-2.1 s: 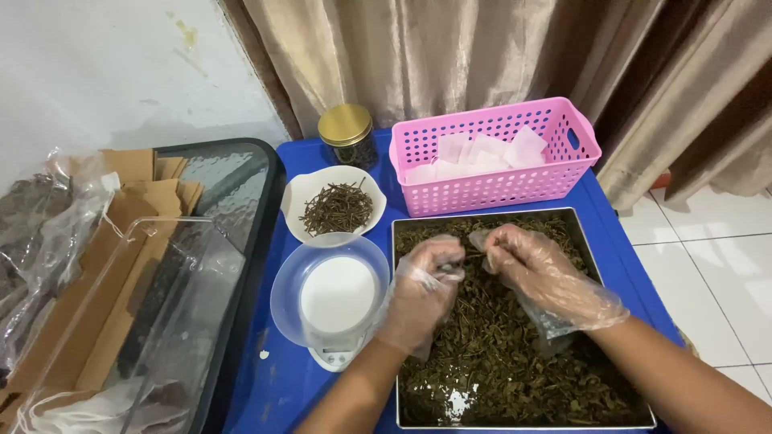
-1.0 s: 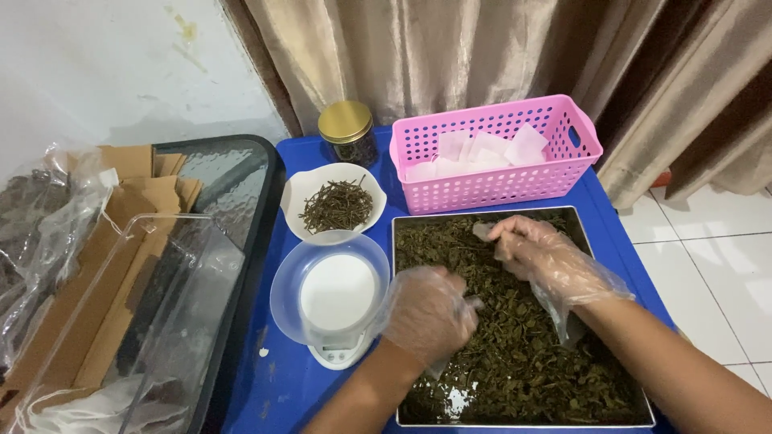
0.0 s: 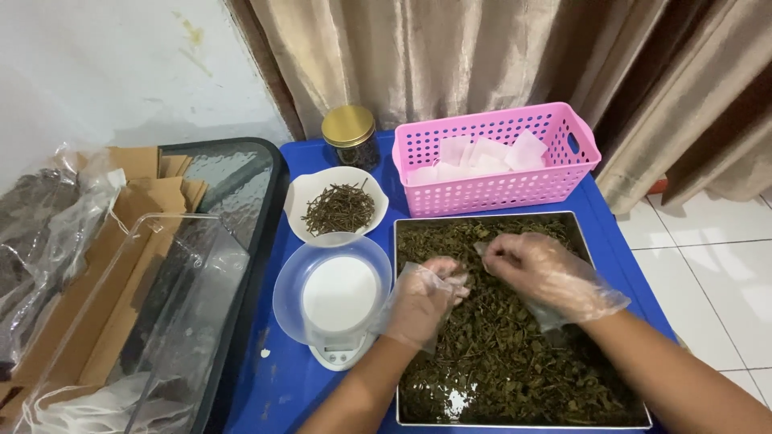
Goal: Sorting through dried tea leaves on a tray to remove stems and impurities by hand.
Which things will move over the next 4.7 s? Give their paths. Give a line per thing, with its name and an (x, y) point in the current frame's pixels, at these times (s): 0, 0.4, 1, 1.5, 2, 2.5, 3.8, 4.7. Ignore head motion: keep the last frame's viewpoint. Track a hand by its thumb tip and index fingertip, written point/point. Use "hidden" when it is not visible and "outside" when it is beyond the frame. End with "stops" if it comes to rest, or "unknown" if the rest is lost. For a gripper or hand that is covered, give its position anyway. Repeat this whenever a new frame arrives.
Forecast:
small bunch of tea stems: (507, 258) (502, 245) (486, 272) (520, 242) (523, 238) (515, 234) (504, 265) (530, 241)
left hand: (454, 289)/(454, 265) (464, 270)/(458, 249) (479, 287)/(470, 286) (464, 267)/(462, 271) (479, 315)/(490, 306) (465, 311)/(456, 307) (483, 286)/(476, 277) (516, 346)/(515, 317)
right hand: (491, 269)/(489, 274) (497, 251)/(484, 255) (476, 281)/(472, 283) (495, 237)/(491, 254) (512, 223)/(513, 248) (508, 236)/(499, 245) (478, 272)/(477, 274) (524, 223)/(525, 230)

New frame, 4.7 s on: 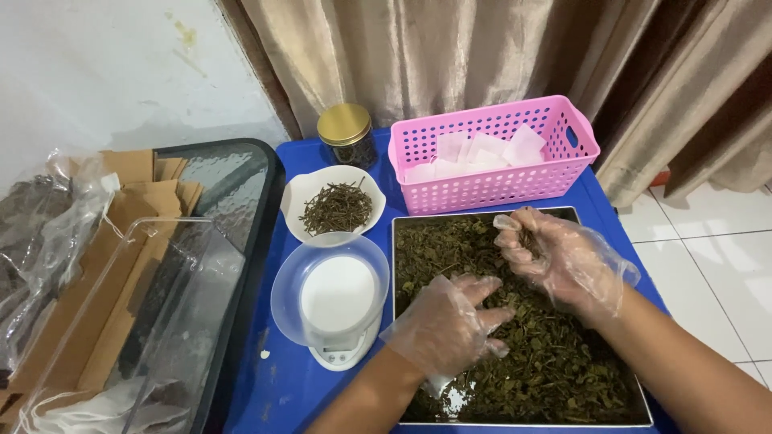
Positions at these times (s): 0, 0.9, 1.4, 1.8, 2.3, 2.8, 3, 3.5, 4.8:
small bunch of tea stems: (526, 239) (513, 232) (514, 232) (512, 232) (500, 245) (512, 244) (533, 237) (533, 234) hidden
left hand: (513, 346)/(512, 315) (470, 288)/(469, 274) (479, 295)/(473, 286) (490, 347)/(461, 324) (475, 283)/(469, 280) (504, 312)/(475, 310) (510, 344)/(488, 340) (503, 344)/(489, 281) (501, 336)/(481, 335)
right hand: (519, 221)/(521, 228) (503, 229)/(501, 240) (504, 228)/(502, 243) (501, 231)/(500, 249) (482, 254)/(477, 255) (484, 251)/(485, 259) (523, 212)/(524, 242) (517, 213)/(520, 220) (503, 257)/(494, 250)

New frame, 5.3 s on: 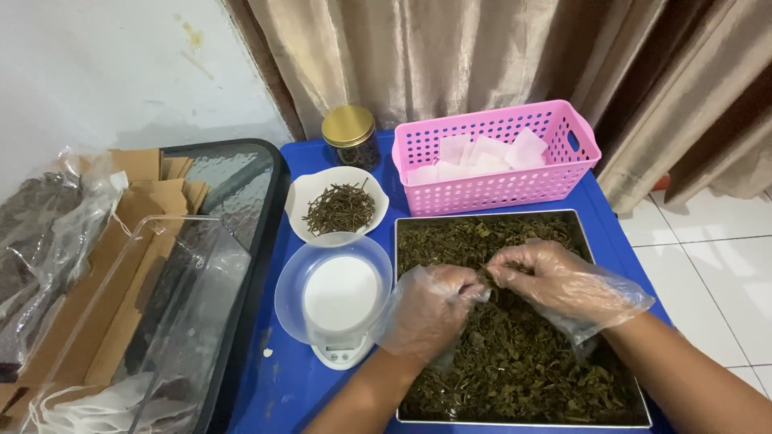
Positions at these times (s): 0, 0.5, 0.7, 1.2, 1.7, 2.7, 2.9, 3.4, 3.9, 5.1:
small bunch of tea stems: (511, 266) (509, 273) (513, 260) (562, 220) (542, 227) hidden hidden hidden hidden hidden
left hand: (486, 285)/(478, 294) (489, 284)/(475, 274) (468, 275)/(464, 285) (487, 337)/(479, 317) (483, 323)/(478, 319) (433, 382)/(475, 327) (443, 362)/(468, 325) (452, 361)/(470, 323) (485, 287)/(491, 270) (463, 325)/(465, 296)
right hand: (493, 274)/(491, 290) (485, 268)/(493, 288) (492, 264)/(491, 279) (556, 200)/(559, 211) (526, 208)/(520, 222) (310, 141)/(317, 146) (330, 151)/(327, 134) (444, 261)/(424, 238) (491, 360)/(491, 276) (525, 294)/(500, 292)

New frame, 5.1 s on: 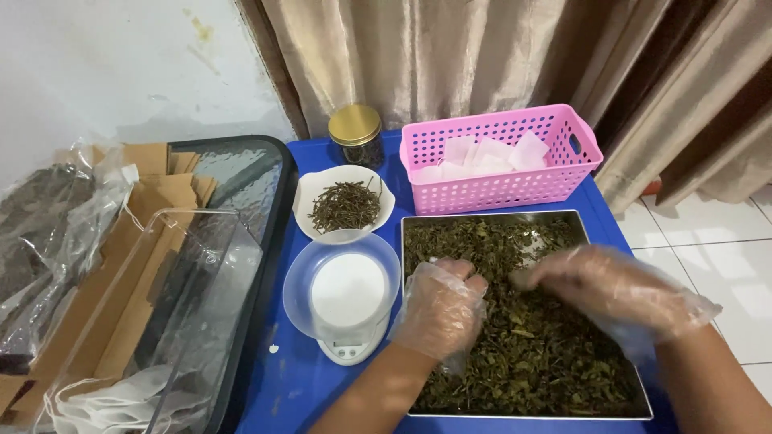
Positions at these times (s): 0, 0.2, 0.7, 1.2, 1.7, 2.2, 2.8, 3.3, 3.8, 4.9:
left hand: (471, 322)/(473, 293) (476, 303)/(471, 304) (464, 297)/(448, 307) (479, 298)/(468, 302) (496, 295)/(486, 292) (515, 384)/(519, 316) (489, 323)/(495, 298) (473, 291)/(486, 271) (459, 282)/(475, 257) (471, 273)/(480, 273)
right hand: (538, 290)/(512, 288) (532, 248)/(523, 235) (528, 264)/(517, 259) (513, 268)/(495, 259) (537, 253)/(524, 243) (545, 341)/(542, 275) (533, 259)/(516, 220) (539, 247)/(520, 226) (538, 258)/(520, 240) (517, 256)/(503, 250)

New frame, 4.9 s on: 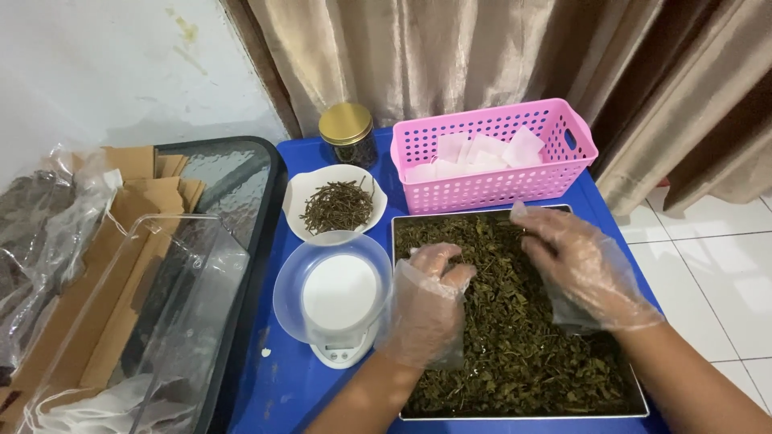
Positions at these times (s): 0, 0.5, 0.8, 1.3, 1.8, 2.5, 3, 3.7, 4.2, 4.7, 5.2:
thin brown tea stem: hidden hidden hidden hidden hidden (492, 284) (501, 273) (414, 201) (430, 242) (350, 181) hidden
left hand: (461, 274)/(470, 274) (469, 287)/(465, 286) (458, 295)/(471, 280) (462, 285)/(466, 289) (488, 289)/(483, 258) (499, 291)/(490, 280) (467, 276)/(467, 265) (467, 274)/(464, 276) (446, 255)/(441, 274) (480, 297)/(471, 277) (482, 311)/(481, 279)
right hand: (509, 255)/(496, 249) (508, 262)/(513, 266) (556, 264)/(531, 248) (543, 296)/(513, 275) (522, 273)/(514, 264) (500, 285)/(500, 288) (505, 286)/(504, 282) (425, 217)/(424, 206) (435, 249)/(431, 241) (359, 189)/(356, 193) (374, 166)/(365, 165)

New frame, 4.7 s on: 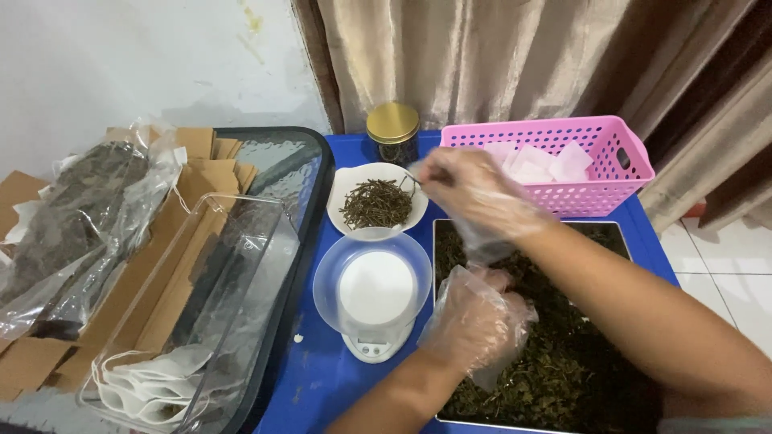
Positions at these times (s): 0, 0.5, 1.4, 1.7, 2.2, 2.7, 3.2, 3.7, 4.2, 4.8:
left hand: (526, 308)/(514, 287) (526, 322)/(524, 290) (524, 343)/(517, 330) (516, 346)/(508, 340) (556, 316)/(530, 291) (543, 306)/(528, 292) (536, 298)/(527, 288) stops
right hand: (422, 187)/(417, 191) (444, 166)/(432, 165) (585, 293)/(572, 269) (564, 290)/(561, 260) (559, 298)/(542, 275) (551, 291)/(535, 279) (556, 279)/(539, 274) (557, 279)/(545, 273) (546, 292)/(538, 274) (547, 303)/(537, 284)

